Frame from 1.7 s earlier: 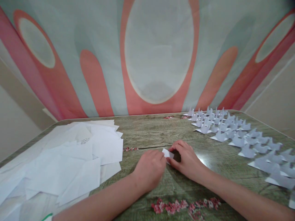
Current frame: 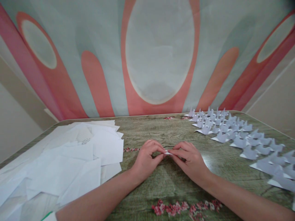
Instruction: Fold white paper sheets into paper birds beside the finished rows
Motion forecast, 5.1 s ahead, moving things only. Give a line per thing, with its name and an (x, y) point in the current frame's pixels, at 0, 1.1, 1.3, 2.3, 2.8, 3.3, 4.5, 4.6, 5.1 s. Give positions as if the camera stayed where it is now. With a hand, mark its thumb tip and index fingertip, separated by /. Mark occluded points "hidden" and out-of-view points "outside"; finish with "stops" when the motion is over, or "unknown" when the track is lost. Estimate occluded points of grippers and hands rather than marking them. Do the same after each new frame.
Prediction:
right hand: (173, 154)/(167, 153) (176, 152)/(174, 150) (175, 151)/(175, 153) (174, 149)/(175, 153) (173, 149)/(175, 152) (174, 149)/(175, 152) (173, 148)/(175, 152) (173, 148)/(175, 152) (173, 152)/(172, 148)

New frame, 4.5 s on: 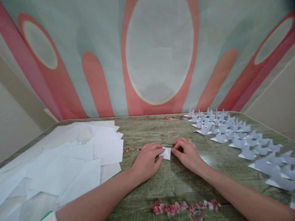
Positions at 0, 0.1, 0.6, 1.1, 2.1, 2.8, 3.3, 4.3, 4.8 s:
left hand: (162, 157)/(168, 151) (162, 157)/(168, 151) (163, 157)/(168, 150) (167, 160)/(166, 146) (163, 159)/(163, 151) (163, 158)/(163, 147) (164, 156)/(164, 148) (165, 153)/(167, 149) (165, 152)/(168, 149)
right hand: (173, 148)/(175, 152) (173, 148)/(175, 152) (172, 152)/(172, 148) (170, 154)/(166, 154) (170, 150)/(170, 151) (169, 150)/(165, 151) (167, 152)/(164, 153) (166, 153)/(165, 152) (165, 152)/(165, 153)

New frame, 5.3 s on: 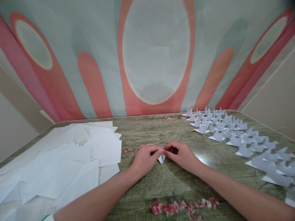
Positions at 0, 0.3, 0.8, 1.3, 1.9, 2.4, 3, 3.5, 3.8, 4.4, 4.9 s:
left hand: (163, 150)/(167, 149) (164, 155)/(166, 150) (164, 156)/(167, 151) (161, 157)/(168, 153) (161, 157)/(168, 152) (161, 158)/(168, 153) (165, 160)/(170, 156) (167, 165)/(169, 157) (173, 173)/(170, 157) (172, 176)/(169, 158) (172, 177)/(170, 155)
right hand: (164, 152)/(164, 153) (164, 152)/(165, 153) (166, 153)/(165, 153) (166, 155)/(162, 155) (164, 157)/(161, 157) (164, 159)/(164, 161) (174, 149)/(169, 150) (173, 156)/(167, 159) (172, 159)/(168, 159) (168, 170)/(168, 171) (177, 154)/(170, 155)

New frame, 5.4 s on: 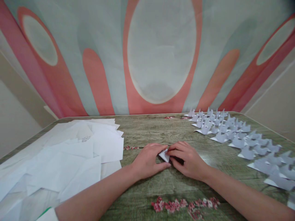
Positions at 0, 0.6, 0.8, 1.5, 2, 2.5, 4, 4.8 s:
left hand: (171, 167)/(170, 149) (165, 154)/(170, 146) (162, 148)/(165, 147) (163, 150)/(163, 154) (163, 151)/(167, 154) (167, 153)/(166, 152) stops
right hand: (173, 159)/(167, 157) (172, 151)/(167, 151) (172, 150)/(168, 152) (168, 149)/(169, 153) (168, 149)/(169, 154) (168, 151)/(168, 155) (166, 151)/(170, 154) (167, 150)/(165, 149)

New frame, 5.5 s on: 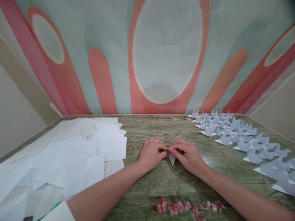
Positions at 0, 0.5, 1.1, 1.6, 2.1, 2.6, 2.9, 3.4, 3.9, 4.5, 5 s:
left hand: (169, 152)/(169, 153) (169, 153)/(169, 155) (168, 156)/(166, 157) (167, 159)/(169, 157) (171, 169)/(173, 162) (170, 177)/(174, 165) (173, 174)/(176, 164) (169, 172)/(174, 162) (170, 169)/(173, 161) (170, 170)/(173, 161) (169, 167)/(174, 161)
right hand: (171, 149)/(170, 153) (173, 152)/(170, 154) (175, 156)/(171, 156) (178, 159)/(173, 157) (178, 160)/(173, 157) (180, 160)/(172, 155) (180, 160)/(173, 156) (185, 151)/(174, 153) (187, 154)/(178, 156) (187, 155)/(176, 156) (175, 156)/(169, 154)

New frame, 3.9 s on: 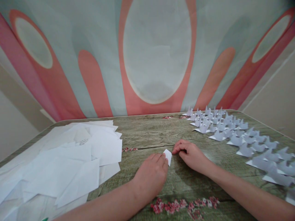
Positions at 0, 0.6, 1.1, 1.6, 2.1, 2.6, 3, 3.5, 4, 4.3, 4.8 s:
left hand: (165, 169)/(169, 161) (166, 170)/(169, 161) (164, 168)/(169, 161) (163, 167)/(168, 160) (164, 169)/(167, 160) (163, 168)/(168, 162) (170, 160)/(166, 159) (168, 161)/(163, 151) (168, 163)/(165, 152) (169, 164)/(166, 153) (169, 165)/(170, 151)
right hand: (182, 153)/(173, 156) (182, 154)/(172, 156) (170, 156)/(165, 155) (171, 158)/(163, 156) (174, 159)/(165, 157) (171, 152)/(169, 156) (170, 150)/(172, 155) (169, 151)/(173, 155) (169, 151)/(172, 151) (170, 151)/(168, 152) (172, 156)/(167, 158)

